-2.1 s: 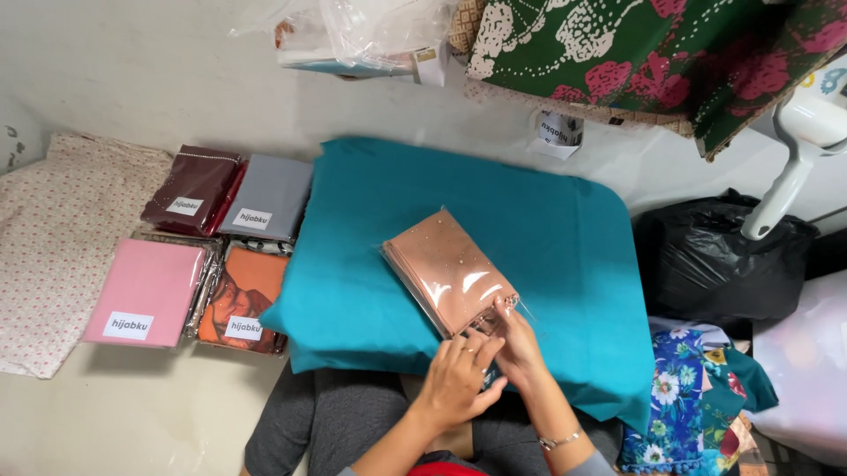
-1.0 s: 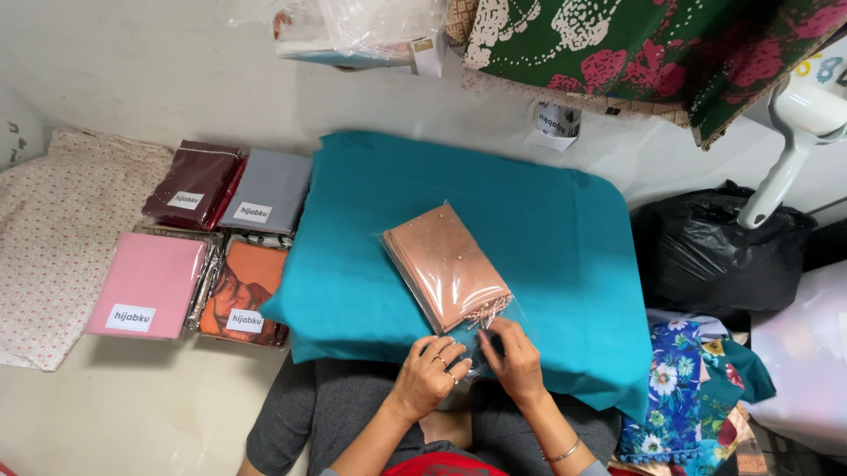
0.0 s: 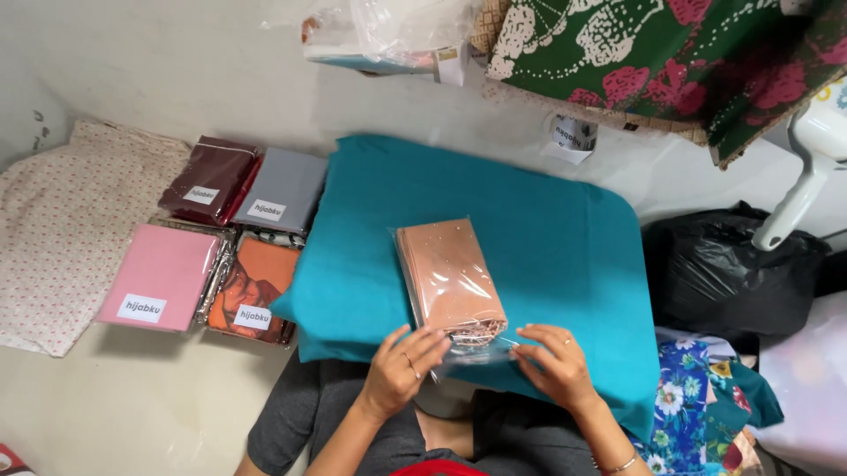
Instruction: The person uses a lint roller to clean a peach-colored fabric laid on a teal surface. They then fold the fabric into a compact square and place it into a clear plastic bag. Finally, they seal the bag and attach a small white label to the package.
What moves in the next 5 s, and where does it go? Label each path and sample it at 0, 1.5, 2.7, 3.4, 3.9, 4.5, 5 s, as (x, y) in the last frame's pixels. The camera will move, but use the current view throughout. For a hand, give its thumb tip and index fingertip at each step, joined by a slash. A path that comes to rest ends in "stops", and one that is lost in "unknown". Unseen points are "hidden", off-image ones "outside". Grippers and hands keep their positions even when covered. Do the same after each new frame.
peach fabric in clear plastic bag: (450, 282) (434, 280) (433, 286) (433, 286) (433, 286) (433, 286) (423, 284)
small white hijabku label: hidden hidden hidden hidden hidden (576, 140) (572, 284)
left hand: (437, 360)/(449, 341) (432, 277)/(418, 242) (433, 280)/(427, 247) (434, 279)/(428, 247) (435, 280)/(429, 246) (431, 279)/(427, 243) (521, 338)/(507, 319)
right hand: (516, 353)/(520, 350) (434, 284)/(439, 249) (558, 145)/(564, 130) (560, 147)/(553, 125) (558, 148)/(555, 124) (585, 137)/(593, 137) (580, 291)/(578, 272)

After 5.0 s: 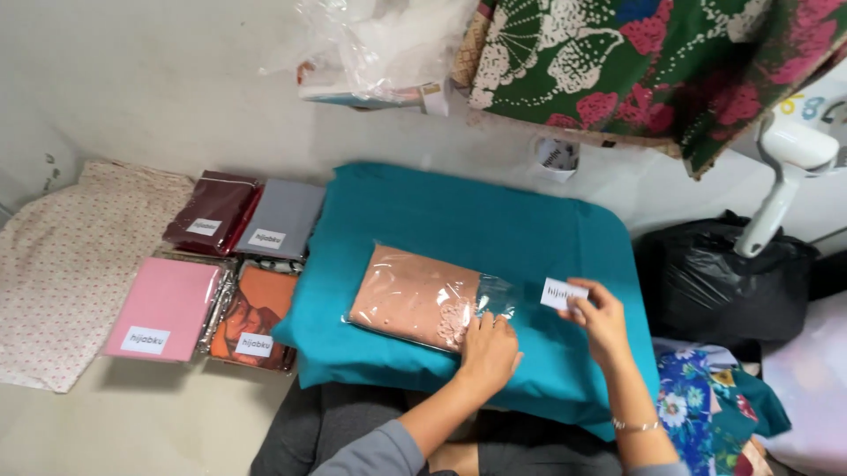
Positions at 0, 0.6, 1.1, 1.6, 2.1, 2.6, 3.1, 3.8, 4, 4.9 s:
peach fabric in clear plastic bag: (420, 299) (426, 306) (430, 315) (436, 315) (431, 314) stops
small white hijabku label: (564, 295) (517, 346) (470, 328) (465, 322) (444, 311) (438, 310) (420, 302) (408, 299) (407, 294) (404, 288)
left hand: (517, 350)/(502, 331) (515, 341)/(519, 331) (524, 366)/(530, 355) (526, 373)/(533, 360) (524, 372)/(531, 361) (525, 371)/(528, 363) (525, 374)/(526, 372) (522, 376)/(524, 372) (520, 377)/(524, 371) (516, 380)/(519, 375)
right hand: (572, 301)/(569, 283) (527, 359)/(521, 347) (483, 371)/(479, 329) (470, 349)/(466, 330) (453, 347)/(448, 311) (466, 342)/(444, 325) (442, 335)/(426, 313) (430, 331)/(419, 303) (430, 333)/(416, 305) (427, 334)/(415, 297)

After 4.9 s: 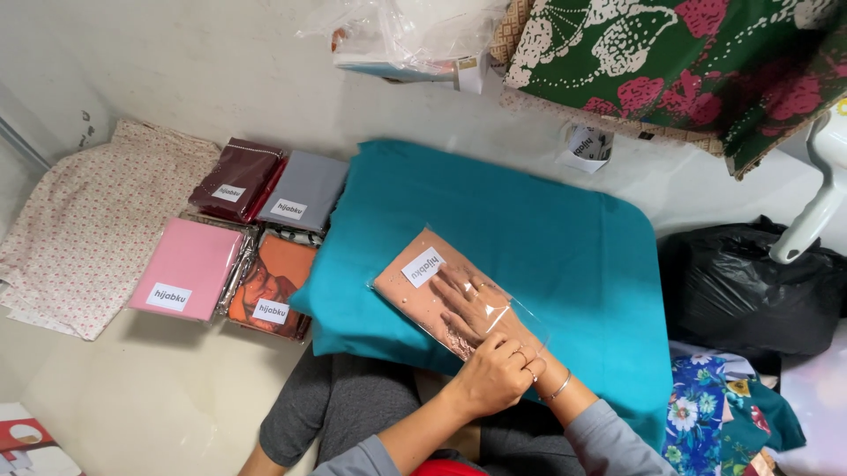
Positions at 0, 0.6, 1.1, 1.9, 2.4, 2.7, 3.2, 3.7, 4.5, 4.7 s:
peach fabric in clear plastic bag: (445, 292) (445, 296) (446, 299) (509, 283) (505, 283) (510, 293) (505, 298) (505, 291) (492, 301) (492, 301)
small white hijabku label: (423, 267) (424, 262) (423, 271) (473, 308) (472, 316) (474, 320) (477, 327) (480, 333) (487, 333) (488, 334)
left hand: (531, 367)/(535, 363) (462, 288)/(457, 264) (506, 318)/(505, 298) (495, 247)/(500, 237) (480, 244)/(476, 258) (469, 247)/(459, 228) (452, 263)/(470, 271) (492, 263)/(476, 250) (502, 280)/(498, 246) (501, 281)/(498, 246)
right hand: (444, 315)/(434, 277) (451, 323)/(456, 309) (557, 365)/(550, 350) (586, 270)/(581, 271) (598, 271)/(591, 273) (590, 280)/(602, 269) (531, 329)/(551, 278) (556, 270)/(572, 241) (490, 279)/(505, 254) (489, 280)/(504, 254)

